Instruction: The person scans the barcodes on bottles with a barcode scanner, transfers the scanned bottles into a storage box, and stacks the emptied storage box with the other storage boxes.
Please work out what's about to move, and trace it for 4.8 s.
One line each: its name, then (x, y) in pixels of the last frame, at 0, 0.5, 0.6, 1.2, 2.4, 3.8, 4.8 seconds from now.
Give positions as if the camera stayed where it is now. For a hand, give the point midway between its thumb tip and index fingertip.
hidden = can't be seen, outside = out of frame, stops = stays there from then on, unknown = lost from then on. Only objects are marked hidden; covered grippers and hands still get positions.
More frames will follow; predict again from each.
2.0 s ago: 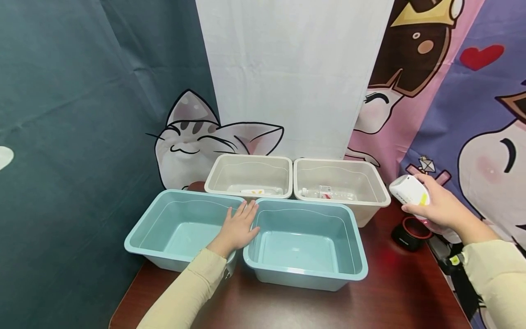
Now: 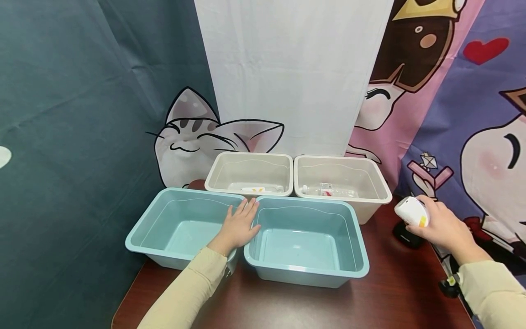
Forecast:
small white bottle with yellow mark: (413, 212) (411, 218) (411, 219) (409, 223) (407, 225) (395, 200) (357, 181)
right hand: (412, 215) (411, 220) (411, 222) (410, 225) (409, 227) (392, 201) (364, 185)

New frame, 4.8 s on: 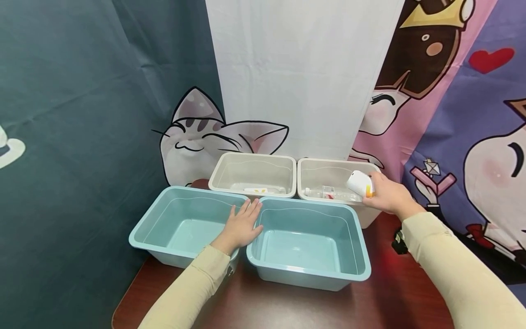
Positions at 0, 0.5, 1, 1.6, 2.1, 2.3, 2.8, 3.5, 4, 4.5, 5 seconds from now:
small white bottle with yellow mark: (361, 185) (344, 182) (326, 179) (306, 174) (288, 176) (282, 176) (271, 177) (261, 178) (258, 179) (254, 177) (254, 181)
right hand: (368, 189) (349, 184) (330, 179) (308, 175) (291, 175) (285, 176) (273, 178) (263, 180) stops

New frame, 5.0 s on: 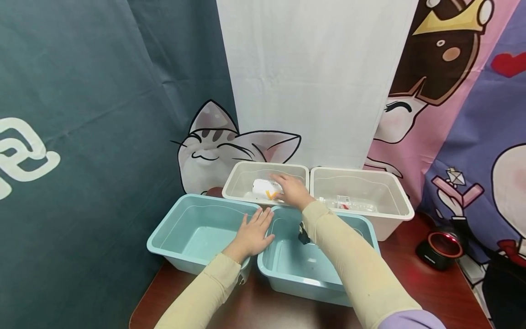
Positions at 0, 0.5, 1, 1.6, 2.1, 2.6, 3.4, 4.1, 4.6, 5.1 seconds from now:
light blue plastic storage box: (316, 256) (316, 256) (316, 256) (316, 256) (316, 256) (316, 256) (316, 256) (330, 258) (332, 258) (335, 253)
right hand: (271, 186) (284, 183) (289, 183) (313, 180) (354, 193) (373, 211) (387, 221) (396, 234) (397, 233) (401, 226)

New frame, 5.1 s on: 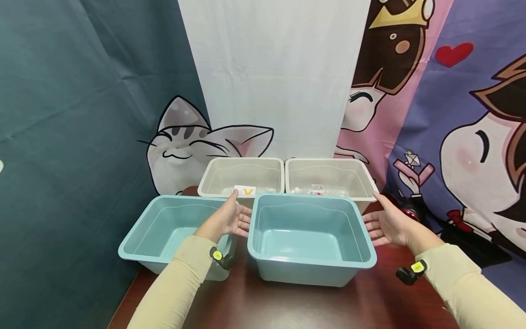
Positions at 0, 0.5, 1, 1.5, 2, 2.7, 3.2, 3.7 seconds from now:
light blue plastic storage box: (310, 239) (309, 227) (309, 218) (308, 213) (300, 207) (282, 200) (264, 190) (246, 186)
left hand: (244, 203) (241, 192) (239, 183) (235, 176) (232, 169) (219, 160) (205, 148) (188, 142)
right hand: (367, 208) (369, 195) (376, 185) (380, 177) (376, 171) (358, 165) (340, 159) (320, 156)

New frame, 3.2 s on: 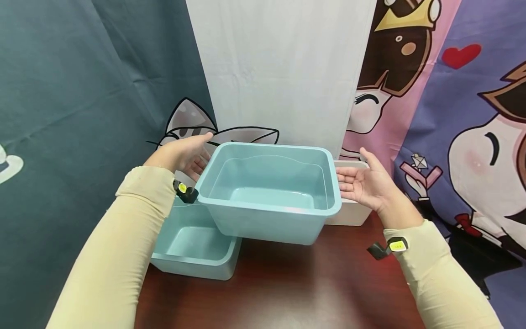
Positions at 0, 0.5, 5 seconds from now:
light blue plastic storage box: (268, 190) (250, 185) (188, 228)
left hand: (211, 148) (194, 142) (137, 199)
right hand: (344, 160) (324, 157) (237, 207)

